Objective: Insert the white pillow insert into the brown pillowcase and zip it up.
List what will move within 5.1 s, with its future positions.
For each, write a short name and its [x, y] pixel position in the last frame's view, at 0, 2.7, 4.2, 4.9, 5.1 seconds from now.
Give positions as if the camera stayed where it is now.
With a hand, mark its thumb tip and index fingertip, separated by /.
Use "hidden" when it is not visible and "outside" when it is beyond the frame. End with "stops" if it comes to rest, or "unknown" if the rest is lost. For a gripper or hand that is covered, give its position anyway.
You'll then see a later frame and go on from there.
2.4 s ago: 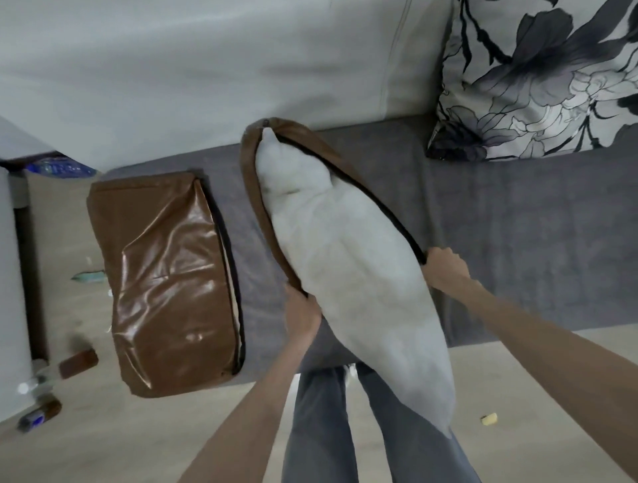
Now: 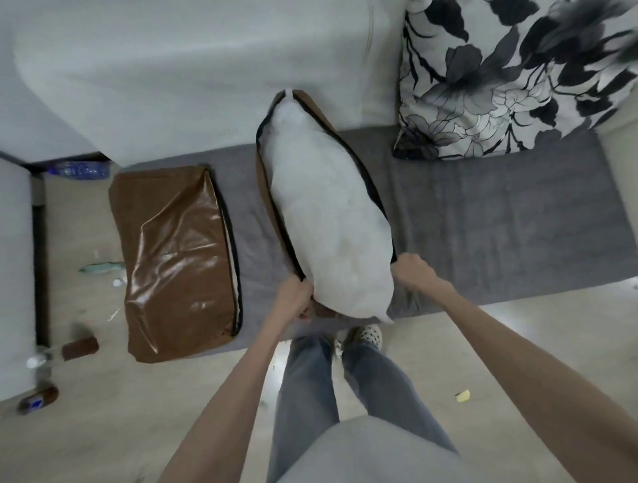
white pillow insert: [329, 214] [351, 197] hidden [341, 235] [328, 202]
brown leather pillowcase: [314, 115] [288, 149] [324, 217] [323, 190] [312, 164]
left hand: [306, 279]/[310, 292] [235, 242]/[236, 220] [282, 262]/[261, 253] [245, 277]/[234, 271] [202, 238]/[192, 221]
right hand: [399, 264]/[398, 270] [295, 200]/[291, 203] [382, 210]/[377, 191] [424, 168]/[418, 153] [446, 140]/[438, 127]

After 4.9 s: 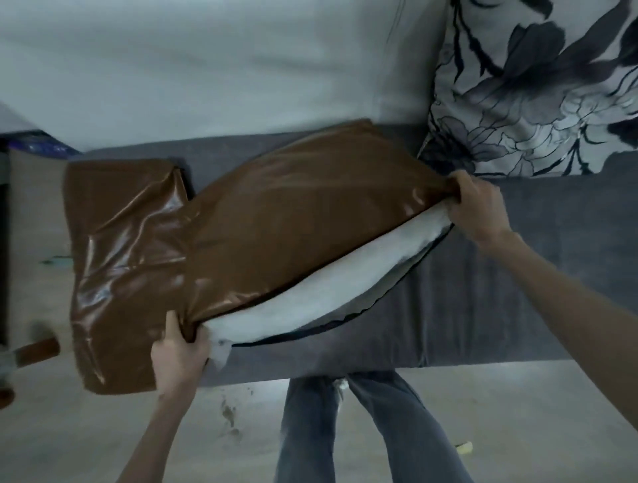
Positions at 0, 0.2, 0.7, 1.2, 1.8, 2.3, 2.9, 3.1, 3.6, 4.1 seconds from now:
white pillow insert: [334, 287] [313, 252] [298, 305] [323, 277] [291, 266] [303, 276] [287, 271] [287, 257] [282, 262] [282, 253]
brown leather pillowcase: [314, 219] [294, 193] [291, 257] [326, 331] [282, 335] [300, 342] [276, 341] [282, 330] [375, 296] [319, 310]
left hand: [199, 329]/[183, 322] [119, 294]/[109, 264] [121, 317]/[126, 326] [127, 308]/[131, 303] [143, 316]/[160, 294] [202, 283]/[191, 294] [436, 256]/[460, 205] [417, 243]/[439, 203] [426, 231]/[439, 213] [477, 192]/[473, 189]
right hand: [461, 201]/[455, 178] [508, 171]/[496, 149] [435, 242]/[434, 201] [190, 317]/[200, 308] [417, 240]/[431, 199] [463, 223]/[457, 217] [466, 223]/[462, 214] [456, 217]/[456, 213] [483, 208]/[485, 184] [480, 189]/[486, 170]

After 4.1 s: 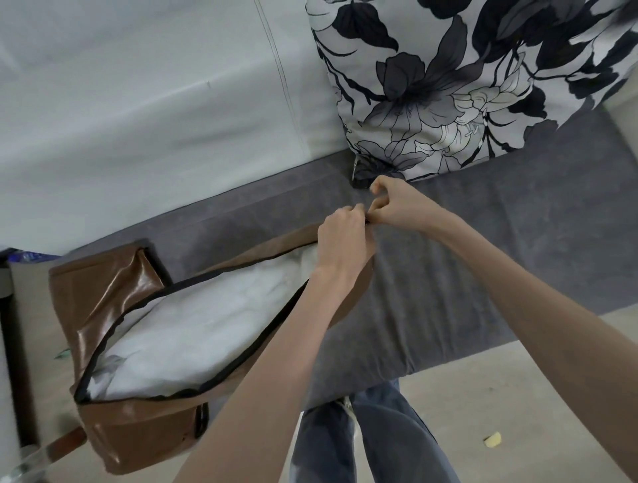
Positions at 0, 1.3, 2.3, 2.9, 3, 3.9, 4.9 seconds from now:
white pillow insert: [199, 327] [198, 326] [159, 357] [133, 383] [130, 386] [131, 390] [139, 369]
brown leather pillowcase: [244, 368] [312, 324] [262, 352] [238, 356] [235, 355] [239, 360] [242, 342]
left hand: [363, 223]/[362, 221] [344, 232]/[345, 242] [280, 276]/[282, 284] [228, 319]/[225, 339] [220, 327]/[220, 346] [205, 340]/[212, 346] [236, 340]/[226, 329]
right hand: [369, 218]/[369, 200] [360, 242]/[353, 234] [310, 279]/[298, 262] [320, 279]/[314, 275] [323, 281]/[319, 277] [225, 340]/[222, 342] [244, 310]/[246, 325]

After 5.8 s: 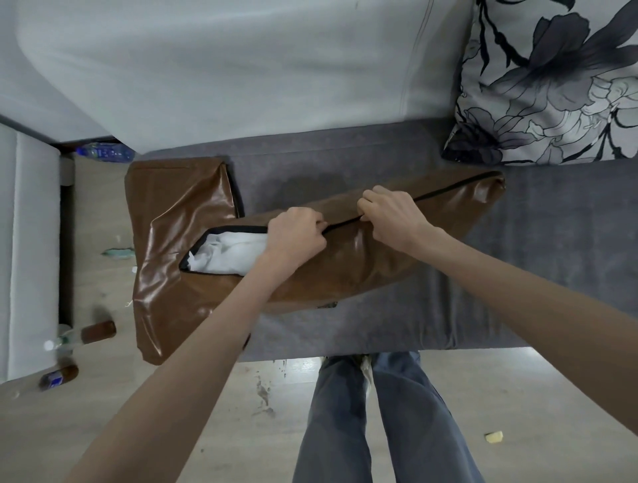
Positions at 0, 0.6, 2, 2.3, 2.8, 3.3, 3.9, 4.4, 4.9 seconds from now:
white pillow insert: [231, 252] [219, 277] hidden hidden hidden hidden hidden hidden hidden
brown leather pillowcase: [349, 249] [345, 256] [355, 277] [345, 232] [337, 239] [335, 228] [339, 223] [341, 231] [344, 232]
left hand: [323, 221]/[319, 229] [300, 249]/[298, 260] [313, 301]/[297, 256] [290, 249]/[296, 215] [286, 302]/[294, 282] [276, 198]/[263, 179] [278, 216]/[268, 201] [275, 207]/[268, 192] [383, 195]/[384, 176]
right hand: [367, 215]/[366, 214] [369, 233]/[368, 234] [380, 281]/[374, 248] [396, 218]/[381, 203] [401, 283]/[393, 282] [320, 191]/[319, 168] [292, 206]/[296, 186] [291, 196]/[297, 179] [404, 185]/[417, 171]

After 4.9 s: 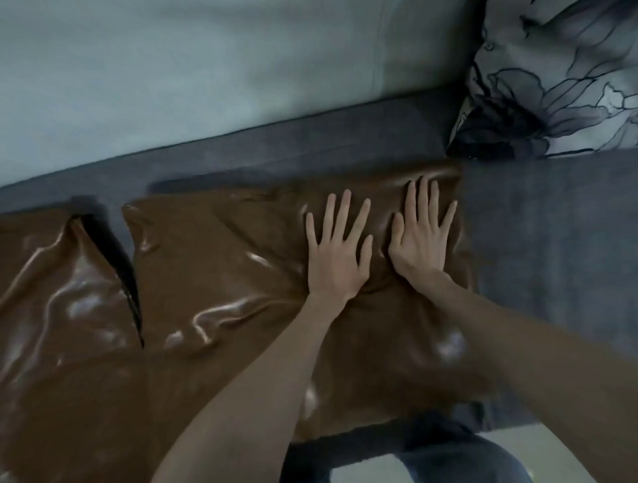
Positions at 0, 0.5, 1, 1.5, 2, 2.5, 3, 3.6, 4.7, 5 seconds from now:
brown leather pillowcase: [309, 309] [325, 308] [310, 319] [306, 347] [312, 334] [317, 327] [326, 334] [326, 341] [328, 397] [313, 369]
left hand: [366, 238]/[363, 204] [366, 243]/[361, 210] [376, 316]/[382, 287] [208, 361]/[195, 323] [201, 339]/[194, 305] [268, 281]/[265, 248] [310, 364]/[301, 328] [295, 196]/[296, 170] [289, 275]/[284, 285] [258, 261]/[254, 268]
right hand: [399, 215]/[417, 186] [405, 234]/[420, 205] [413, 314]/[430, 285] [248, 354]/[242, 308] [230, 348]/[224, 306] [372, 261]/[389, 229] [370, 361]/[373, 323] [369, 209]/[373, 192] [364, 268]/[369, 279] [353, 239]/[363, 249]

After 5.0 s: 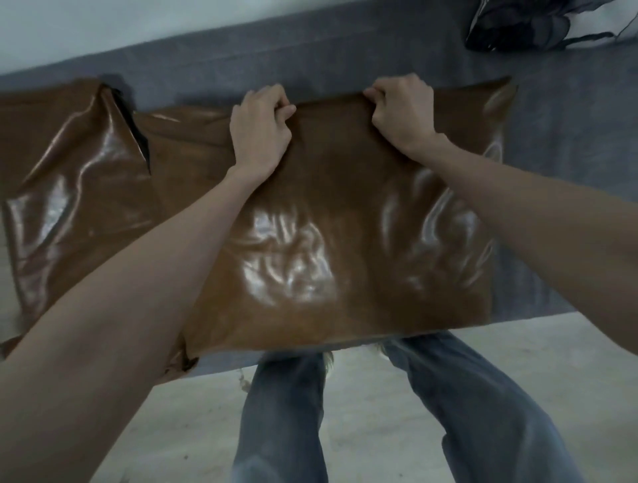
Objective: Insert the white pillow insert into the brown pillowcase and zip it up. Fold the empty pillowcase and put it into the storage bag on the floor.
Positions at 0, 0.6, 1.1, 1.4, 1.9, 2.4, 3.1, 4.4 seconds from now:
brown leather pillowcase: [329, 219] [319, 117] [315, 69] [318, 101] [318, 107] [294, 21] [315, 10] [315, 10]
empty brown leather pillowcase: [80, 199] [80, 199] [80, 199] [80, 199] [80, 199] [80, 199] [80, 199] [79, 232]
left hand: [286, 104]/[281, 114] outside outside [223, 88]/outside outside outside [86, 253]/[88, 278] [107, 301]/[123, 285]
right hand: [373, 87]/[381, 107] outside outside [396, 31]/outside outside outside [300, 178]/[283, 181] [115, 215]/[138, 202]

